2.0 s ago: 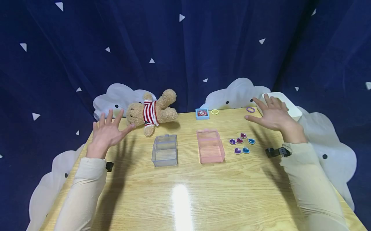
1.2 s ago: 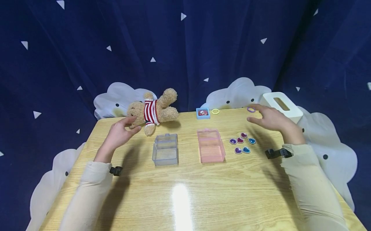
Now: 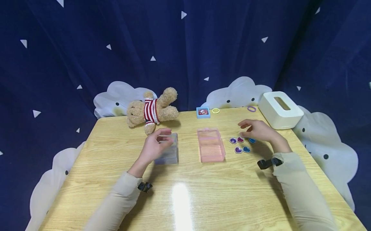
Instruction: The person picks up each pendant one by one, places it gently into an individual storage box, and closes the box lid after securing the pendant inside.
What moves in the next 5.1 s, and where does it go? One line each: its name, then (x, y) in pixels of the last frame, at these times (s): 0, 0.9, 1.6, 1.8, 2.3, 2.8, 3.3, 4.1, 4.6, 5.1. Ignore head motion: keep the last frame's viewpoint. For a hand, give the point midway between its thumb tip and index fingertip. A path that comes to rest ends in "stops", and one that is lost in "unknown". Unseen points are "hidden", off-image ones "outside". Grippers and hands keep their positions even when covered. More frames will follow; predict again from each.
purple gem pendant: (233, 141) (233, 141) (233, 140) (233, 140) (232, 138) (228, 134) (218, 139) (213, 149) (213, 151) (215, 152)
left hand: (175, 135) (199, 146) (204, 146) stops
right hand: (241, 130) (235, 137) (233, 141) (233, 141) (232, 139) (229, 135) (220, 140) (214, 151) stops

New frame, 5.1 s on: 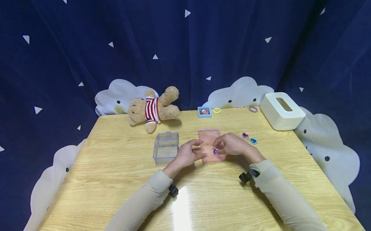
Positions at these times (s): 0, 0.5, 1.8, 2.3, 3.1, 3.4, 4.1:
pink gem pendant: hidden hidden (240, 140) (239, 139) (225, 138) (218, 142) (214, 148)
right hand: (217, 150) (225, 137) (241, 140) (241, 140) (226, 139) (221, 144) (215, 150)

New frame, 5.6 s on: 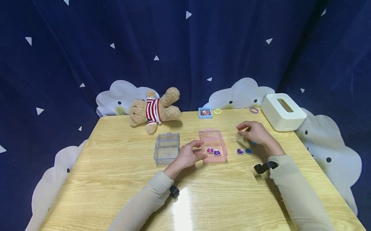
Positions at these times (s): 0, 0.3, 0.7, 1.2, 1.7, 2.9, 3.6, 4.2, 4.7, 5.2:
pink gem pendant: hidden hidden (246, 135) (247, 135) (244, 133) (219, 143) (216, 151) (214, 158) stops
left hand: (207, 149) (207, 149) (207, 148) (207, 149) (207, 148) (207, 149) (207, 149) (207, 149) (207, 149) (200, 145)
right hand: (239, 130) (244, 131) (247, 132) (247, 134) (245, 133) (221, 145) (218, 152) (217, 152) (218, 146) (224, 139)

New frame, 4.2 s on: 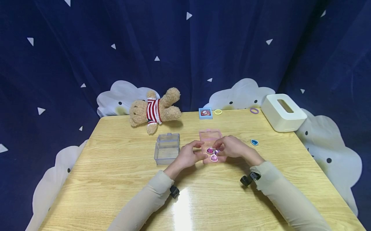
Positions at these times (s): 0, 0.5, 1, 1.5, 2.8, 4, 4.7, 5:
purple gem pendant: (241, 152) (241, 152) (241, 152) (241, 152) (240, 152) (239, 151) (231, 141) (221, 140)
left hand: (207, 149) (207, 149) (200, 146) (189, 142) (160, 144) (161, 149) stops
right hand: (217, 152) (219, 146) (224, 139) (231, 137) (240, 149) (239, 151) (232, 142) (223, 142)

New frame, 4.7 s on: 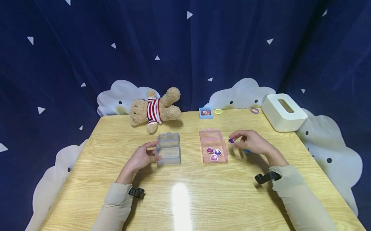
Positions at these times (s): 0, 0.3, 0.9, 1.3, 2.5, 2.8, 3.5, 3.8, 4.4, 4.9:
purple gem pendant: (231, 141) (222, 140) (195, 143) (184, 145) (169, 153) (169, 153) (172, 154) stops
right hand: (233, 142) (223, 142) (196, 144) (185, 146) (171, 154) (171, 154) (172, 153) (174, 149) (194, 140) (217, 136)

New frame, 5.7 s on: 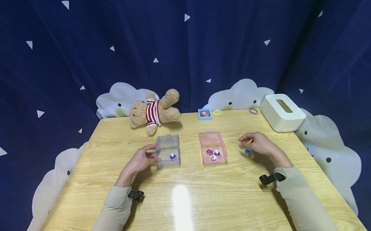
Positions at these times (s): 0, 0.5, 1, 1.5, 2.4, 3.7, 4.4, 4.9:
blue gem pendant: (248, 151) (247, 151) (248, 151) (246, 146) (221, 137) (177, 147) (170, 153) (170, 154)
right hand: (241, 143) (246, 148) (247, 151) (246, 147) (223, 138) (178, 148) (171, 154) (171, 155)

